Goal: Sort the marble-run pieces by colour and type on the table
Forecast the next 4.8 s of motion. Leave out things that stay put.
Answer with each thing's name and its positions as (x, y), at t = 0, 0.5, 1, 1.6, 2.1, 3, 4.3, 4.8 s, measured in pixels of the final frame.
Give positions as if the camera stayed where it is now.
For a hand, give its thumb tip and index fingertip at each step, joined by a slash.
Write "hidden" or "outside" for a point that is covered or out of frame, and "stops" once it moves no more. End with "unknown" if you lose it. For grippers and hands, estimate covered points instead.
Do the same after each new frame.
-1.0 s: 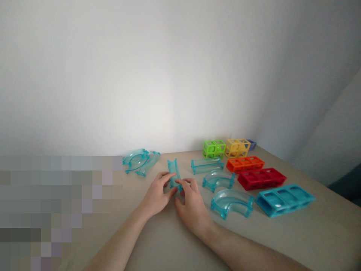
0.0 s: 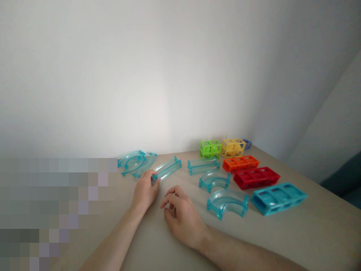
clear blue straight track: (167, 169) (175, 160) (181, 156) stops
clear blue curved track: (133, 163) (133, 163) (133, 163) (133, 163) (133, 163) (132, 166) (151, 176) (151, 185)
left hand: (157, 178)/(157, 175) (164, 167)/(167, 162) (171, 158)/(171, 156) (173, 159)/(172, 156) (170, 155)/(167, 152) (147, 174)/(142, 170) (156, 180)/(158, 189) (153, 173)/(164, 182)
right hand: (171, 211)/(162, 209) (166, 214)/(157, 214) (166, 216)/(157, 214) (163, 215)/(157, 212) (150, 266)/(140, 251) (165, 226)/(150, 226) (172, 190)/(170, 191) (169, 192)/(169, 191)

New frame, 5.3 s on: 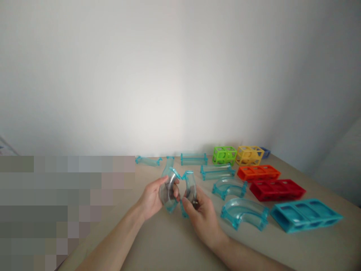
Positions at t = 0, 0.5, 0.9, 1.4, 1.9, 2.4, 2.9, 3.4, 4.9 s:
clear blue curved track: (168, 188) (174, 195) (178, 198) (176, 214) (176, 215) (177, 216) (178, 204) (170, 214) (272, 261)
clear blue curved track: (190, 191) (189, 195) (186, 197) (181, 212) (181, 212) (182, 213) (181, 201) (171, 211) (272, 255)
left hand: (168, 176)/(178, 184) (174, 183)/(182, 189) (177, 183)/(179, 193) (177, 183)/(180, 190) (174, 182)/(177, 190) (175, 183)/(174, 188) (173, 181)/(171, 183) (178, 188)/(175, 188) (170, 182)/(170, 187)
right hand: (184, 197)/(185, 204) (180, 202)/(180, 206) (181, 203)/(182, 210) (178, 205)/(187, 217) (177, 203)/(187, 216) (179, 201)/(188, 215) (182, 203)/(184, 204) (181, 205)/(174, 207) outside/(140, 266)

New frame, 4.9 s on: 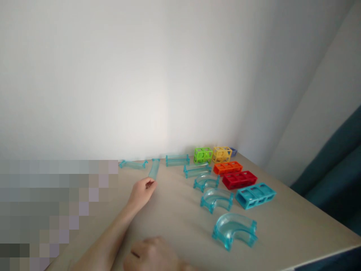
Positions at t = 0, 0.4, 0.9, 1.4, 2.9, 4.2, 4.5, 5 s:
clear blue wavy ramp track: (134, 165) (134, 165) (133, 170) (133, 185) (134, 196) (132, 203) (133, 202) (143, 187)
clear blue wavy ramp track: (154, 169) (154, 169) (154, 169) (154, 171) (147, 193) (145, 197) (145, 197) (144, 183)
left hand: (156, 183)/(156, 187) (137, 174)/(140, 166) (145, 170)/(144, 167) (137, 187)/(136, 187) (138, 175)/(141, 177) (137, 174)/(134, 174) (137, 173)/(133, 175) (129, 177)/(126, 178)
right hand: (125, 270)/(129, 264) (143, 231)/(132, 240) (160, 200)/(152, 201) (150, 197)/(147, 183) (148, 185)/(147, 192) (146, 187)/(147, 197) (146, 186)/(146, 196) (153, 188)/(154, 178)

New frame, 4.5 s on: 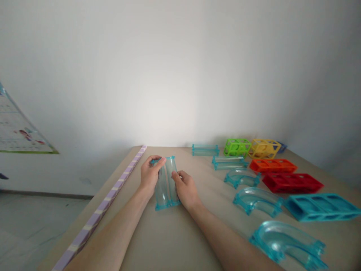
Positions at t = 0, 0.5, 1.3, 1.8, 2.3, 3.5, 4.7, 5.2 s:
clear blue wavy ramp track: (162, 184) (170, 172) (188, 168) (193, 166) stops
clear blue wavy ramp track: (172, 182) (171, 168) (187, 162) (192, 160) stops
purple and white snake puzzle: (111, 198) (111, 198) (111, 198) (111, 198) (111, 198) (147, 155) hidden (154, 187)
left hand: (165, 158)/(161, 160) (157, 160)/(154, 161) (174, 169)/(174, 164) (178, 168)/(179, 162) (159, 165)/(159, 157) (147, 160)/(152, 148) unknown
right hand: (173, 172)/(173, 181) (180, 175)/(182, 165) (176, 185)/(172, 174) (176, 188)/(176, 171) (176, 187)/(169, 178) (168, 182)/(165, 177) unknown

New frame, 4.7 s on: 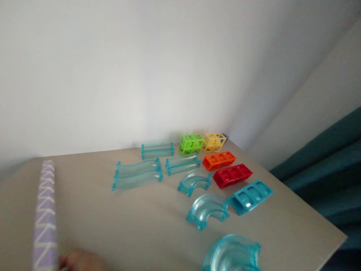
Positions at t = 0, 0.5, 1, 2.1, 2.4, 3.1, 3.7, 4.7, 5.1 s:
purple and white snake puzzle: hidden (46, 243) outside outside outside outside outside outside outside

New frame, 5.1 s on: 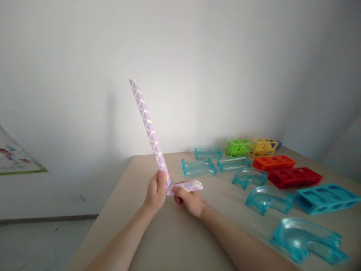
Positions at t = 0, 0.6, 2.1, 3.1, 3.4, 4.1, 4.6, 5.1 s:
purple and white snake puzzle: (154, 143) (150, 146) (177, 138) (239, 178) (240, 174) (229, 201) (231, 185) (182, 220)
left hand: (163, 171)/(169, 178) (154, 169)/(165, 176) (157, 167)/(163, 164) (175, 172)/(176, 185) (176, 173)/(175, 185) (172, 172)/(172, 183) (172, 175)/(171, 184) (163, 168)/(162, 179)
right hand: (173, 187)/(179, 202) (169, 189)/(182, 198) (181, 175)/(180, 179) (179, 176)/(184, 188) (177, 177)/(183, 188) (172, 181)/(177, 185) (171, 184)/(175, 186) (170, 186)/(164, 181)

